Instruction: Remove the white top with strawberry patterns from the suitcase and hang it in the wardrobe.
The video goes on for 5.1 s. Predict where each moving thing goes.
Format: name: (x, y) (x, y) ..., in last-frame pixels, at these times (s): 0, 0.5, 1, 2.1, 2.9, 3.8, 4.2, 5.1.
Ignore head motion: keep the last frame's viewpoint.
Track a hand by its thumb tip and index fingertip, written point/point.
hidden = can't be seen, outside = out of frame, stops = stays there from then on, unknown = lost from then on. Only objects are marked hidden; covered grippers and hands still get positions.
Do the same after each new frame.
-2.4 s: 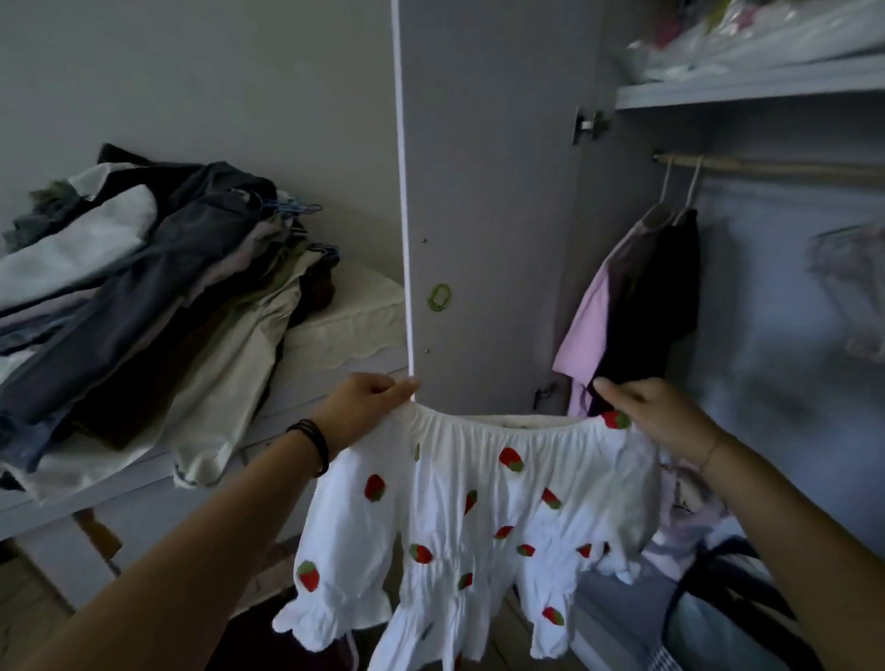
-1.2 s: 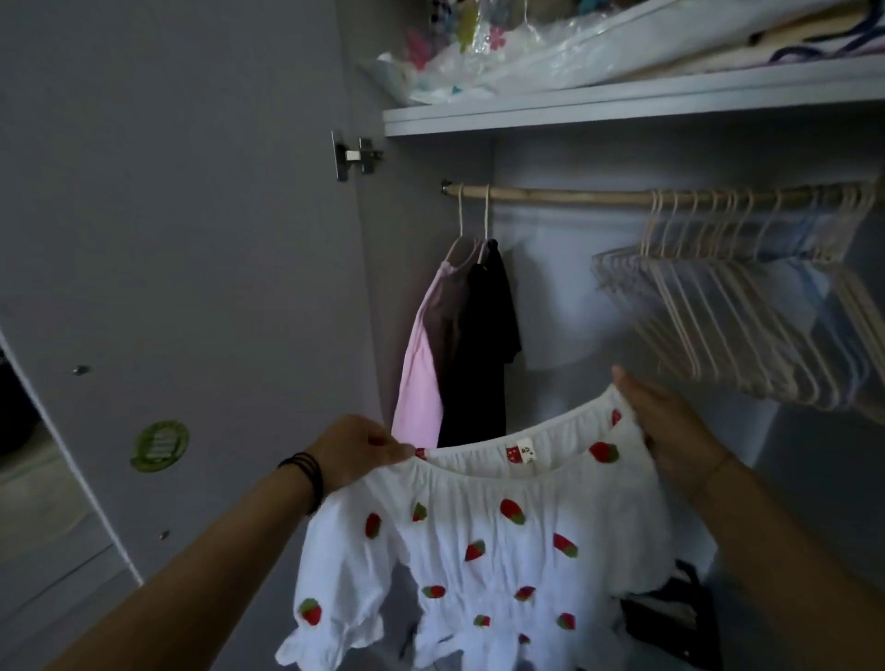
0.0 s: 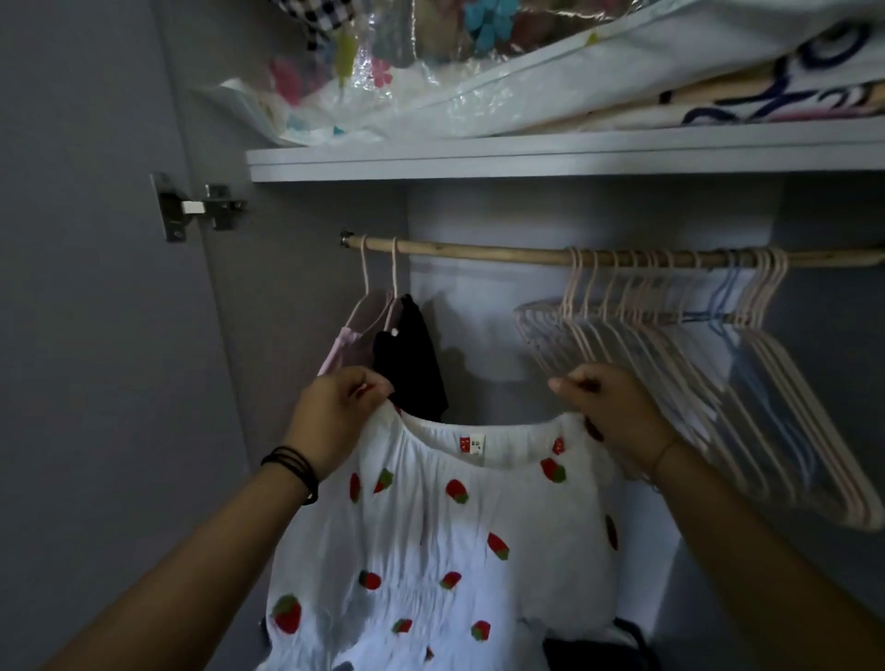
white strawberry-pattern top: (449, 553) (394, 538) (410, 506) (391, 594) (373, 630) (319, 625) (321, 635) (368, 589)
pale pink plastic hanger: hidden (574, 333) (559, 331) (530, 452) (508, 399) (491, 407) (494, 401) (451, 497)
left hand: (384, 384)/(392, 392) (431, 384)/(442, 382) (433, 382)/(439, 383) (429, 428)/(433, 428) (419, 461)/(422, 458) (365, 476)/(360, 476) (363, 490)/(355, 489) (298, 440)/(304, 425)
right hand: (552, 382)/(569, 402) (574, 365)/(591, 349) (572, 350)/(573, 352) (537, 391)/(541, 416) (580, 380)/(564, 406) (534, 410)/(536, 440) (545, 403)/(538, 438) (479, 475)/(503, 507)

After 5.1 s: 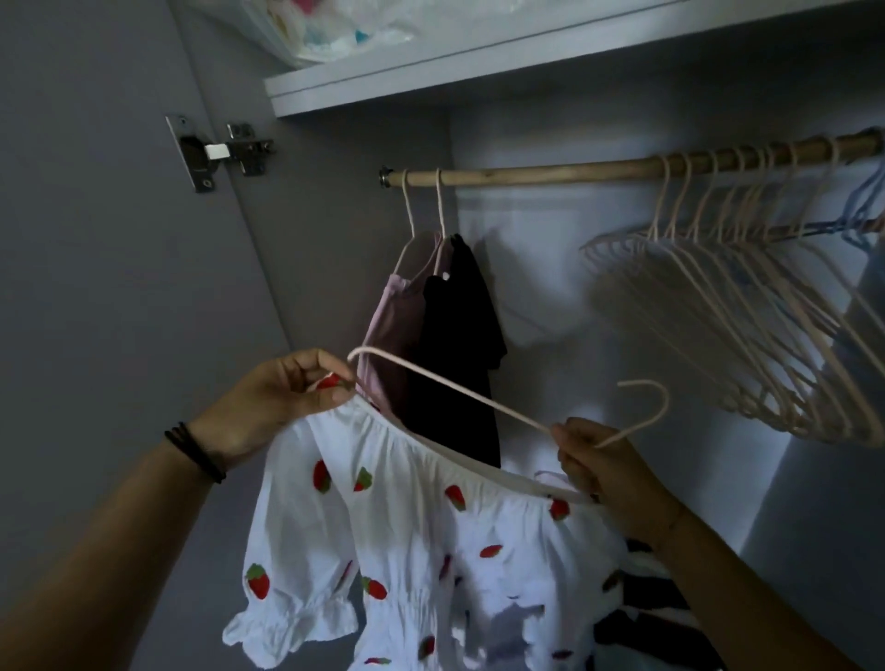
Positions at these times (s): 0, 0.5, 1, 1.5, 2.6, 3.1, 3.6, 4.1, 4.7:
white strawberry-pattern top: (436, 546) (454, 543) (477, 610) (577, 611) (508, 587) (504, 592) (505, 555) (496, 549) hidden
pale pink plastic hanger: (519, 450) (543, 448) (571, 495) (594, 476) (632, 469) (574, 454) (538, 390) (494, 387) hidden
left hand: (350, 397)/(357, 380) (317, 404)/(323, 396) (302, 390)/(305, 390) (373, 521)/(375, 496) (337, 442)/(354, 456) (397, 447)/(410, 431) (376, 423)/(389, 436) (375, 414)/(390, 416) unknown
right hand: (548, 426)/(577, 460) (588, 434)/(617, 459) (555, 467)/(605, 491) (552, 454)/(606, 453) (621, 453)/(665, 474) (545, 432)/(565, 443) (590, 399)/(612, 417) (631, 400)/(618, 408) unknown

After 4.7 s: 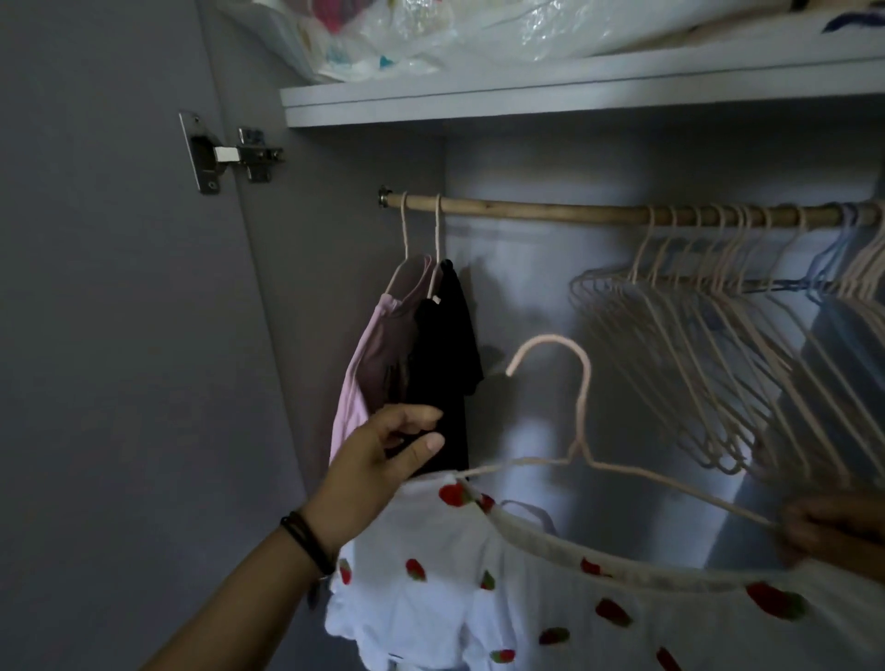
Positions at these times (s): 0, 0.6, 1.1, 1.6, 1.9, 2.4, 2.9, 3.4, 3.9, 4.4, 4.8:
white strawberry-pattern top: hidden hidden (529, 484) (491, 436) (482, 446) (425, 436) (459, 418) (459, 418) (459, 418) (459, 418) hidden
pale pink plastic hanger: hidden hidden (532, 307) (487, 264) (484, 283) (454, 285) (461, 285) (461, 285) (461, 285) hidden hidden

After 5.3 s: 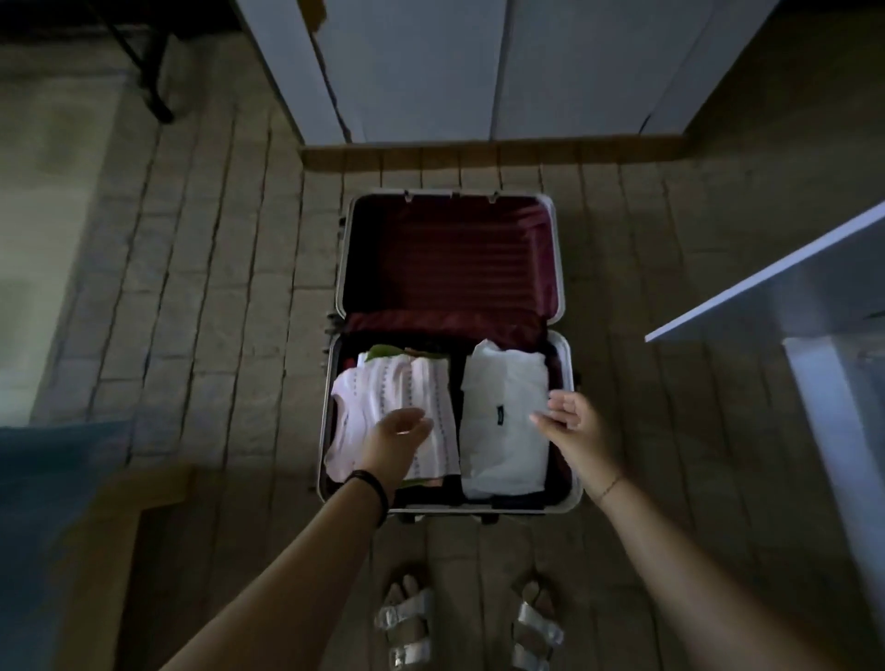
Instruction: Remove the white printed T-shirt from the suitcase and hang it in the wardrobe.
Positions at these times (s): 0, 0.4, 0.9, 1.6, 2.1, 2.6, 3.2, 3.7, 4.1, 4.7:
white cat-print T-shirt: (503, 422) (503, 422) (505, 421) (536, 382) hidden hidden hidden hidden hidden hidden
left hand: (431, 421)/(426, 413) (502, 411)/(496, 409) (512, 418)/(510, 428) (563, 330)/(514, 325) unknown
right hand: (530, 417)/(545, 397) (520, 417)/(536, 405) (536, 411)/(534, 423) (597, 354)/(554, 347) unknown

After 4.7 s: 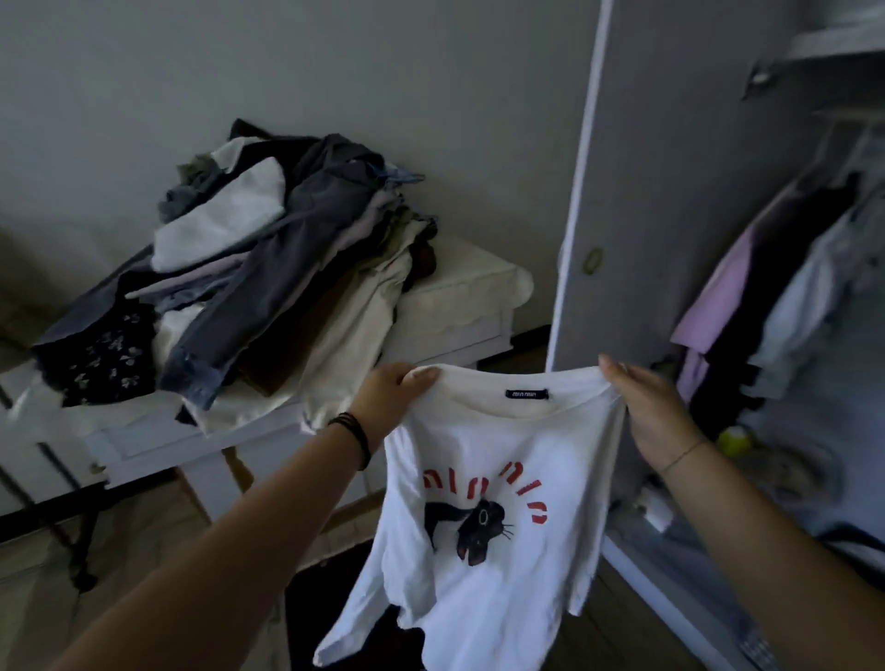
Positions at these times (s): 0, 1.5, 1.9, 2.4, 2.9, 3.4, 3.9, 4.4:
white cat-print T-shirt: (484, 519) outside outside outside outside (874, 349) (883, 383) outside
left hand: (437, 364)/(422, 394) outside outside outside outside outside outside outside
right hand: (592, 351)/(590, 372) outside outside outside outside outside outside outside

